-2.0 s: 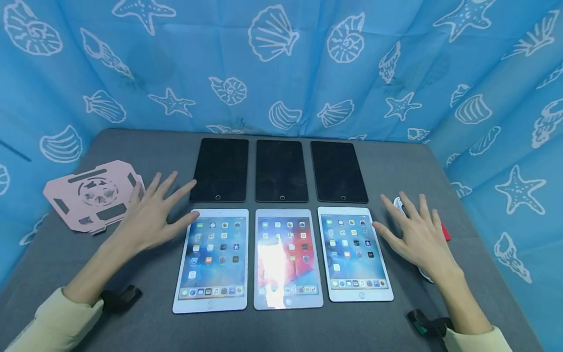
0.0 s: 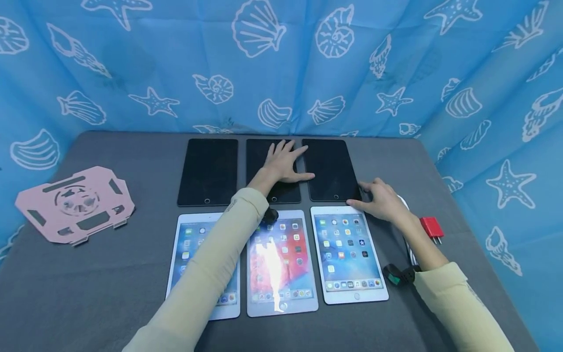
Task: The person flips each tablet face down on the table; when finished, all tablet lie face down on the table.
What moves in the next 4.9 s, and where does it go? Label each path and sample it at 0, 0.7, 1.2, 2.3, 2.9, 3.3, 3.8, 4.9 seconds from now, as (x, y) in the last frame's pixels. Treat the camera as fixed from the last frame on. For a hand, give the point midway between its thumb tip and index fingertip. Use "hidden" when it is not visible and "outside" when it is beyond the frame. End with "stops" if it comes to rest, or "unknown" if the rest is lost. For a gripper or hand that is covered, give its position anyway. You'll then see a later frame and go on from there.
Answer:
black tablet with gray back: (331, 170) (330, 171) (330, 171) (335, 159) (324, 159) (319, 158) (314, 158) (308, 164)
right hand: (360, 192) (360, 193) (360, 192) (359, 170) (340, 173) (333, 177) (325, 185) (322, 190)

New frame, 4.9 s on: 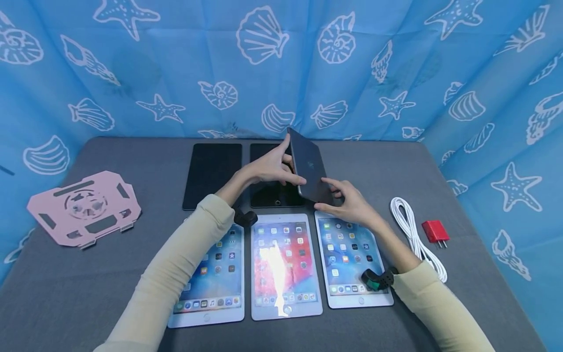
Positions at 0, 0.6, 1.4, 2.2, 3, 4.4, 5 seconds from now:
black tablet with gray back: (311, 167) (324, 172) (332, 173) stops
left hand: (302, 154) (312, 163) (323, 171) (329, 182) (329, 181) (281, 144) (262, 145)
right hand: (325, 193) (341, 194) (354, 193) (356, 193) (357, 194) (330, 189) (315, 185)

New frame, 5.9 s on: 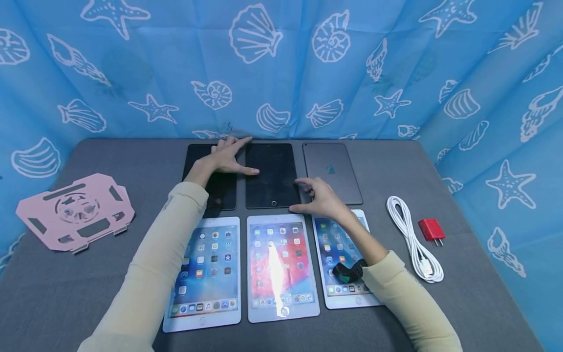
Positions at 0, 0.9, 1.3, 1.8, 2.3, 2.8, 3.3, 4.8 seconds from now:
black tablet with gray back: (272, 175) (272, 175) (272, 174) (274, 172) (275, 171) (278, 168) (286, 166) (290, 163)
left hand: (258, 154) (258, 157) (258, 157) (259, 156) (260, 156) (264, 158) (274, 159) (293, 120)
right hand: (298, 195) (298, 192) (299, 191) (297, 186) (300, 182) (301, 175) (305, 172) (299, 172)

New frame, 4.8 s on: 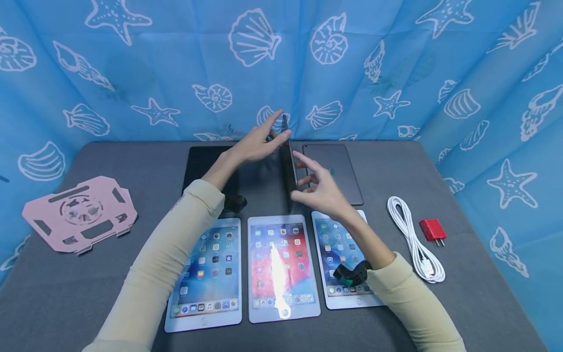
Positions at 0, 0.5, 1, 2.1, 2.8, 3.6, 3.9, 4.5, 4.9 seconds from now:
black tablet with gray back: (289, 164) (285, 162) (278, 164) (268, 174) (272, 175) stops
left hand: (292, 122) (289, 126) (281, 128) (260, 152) (261, 159) stops
right hand: (298, 173) (293, 184) (288, 190) (286, 195) (291, 194) (294, 193) (294, 192) (293, 193) (289, 194)

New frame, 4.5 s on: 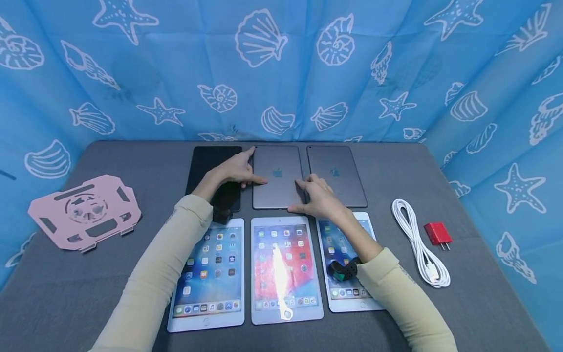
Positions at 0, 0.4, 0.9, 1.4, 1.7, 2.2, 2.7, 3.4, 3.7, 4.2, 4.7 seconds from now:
left hand: (267, 162) (267, 161) (232, 149) (203, 146) (206, 149) (209, 157) (210, 162) (214, 163) (217, 163) (212, 162) (212, 162)
right hand: (297, 194) (293, 195) (269, 187) (246, 187) (238, 191) (237, 198) (238, 196) (227, 198) (225, 194) (239, 194) (241, 191)

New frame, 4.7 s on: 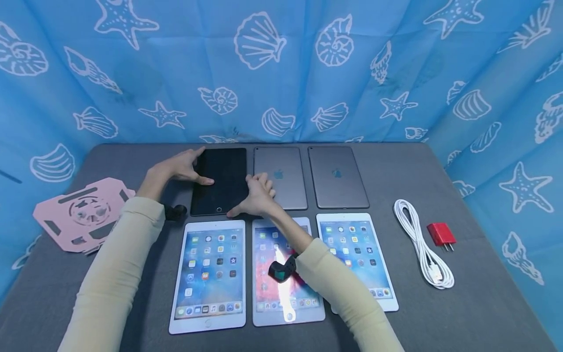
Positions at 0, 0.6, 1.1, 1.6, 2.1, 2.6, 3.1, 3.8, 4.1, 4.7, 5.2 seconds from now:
black tablet with gray back: (220, 181) (222, 178) (225, 174) (229, 171) (232, 167) (227, 167) (223, 166) (216, 169) (213, 170) (210, 174) (213, 178)
left hand: (213, 164) (213, 162) (217, 162) (226, 161) (234, 161) (230, 138) (229, 129) (215, 137) (210, 138) (200, 150) (203, 161)
right hand: (242, 192) (241, 187) (244, 179) (242, 174) (239, 172) (232, 173) (227, 181) (230, 196) (228, 197) (227, 197) (233, 198)

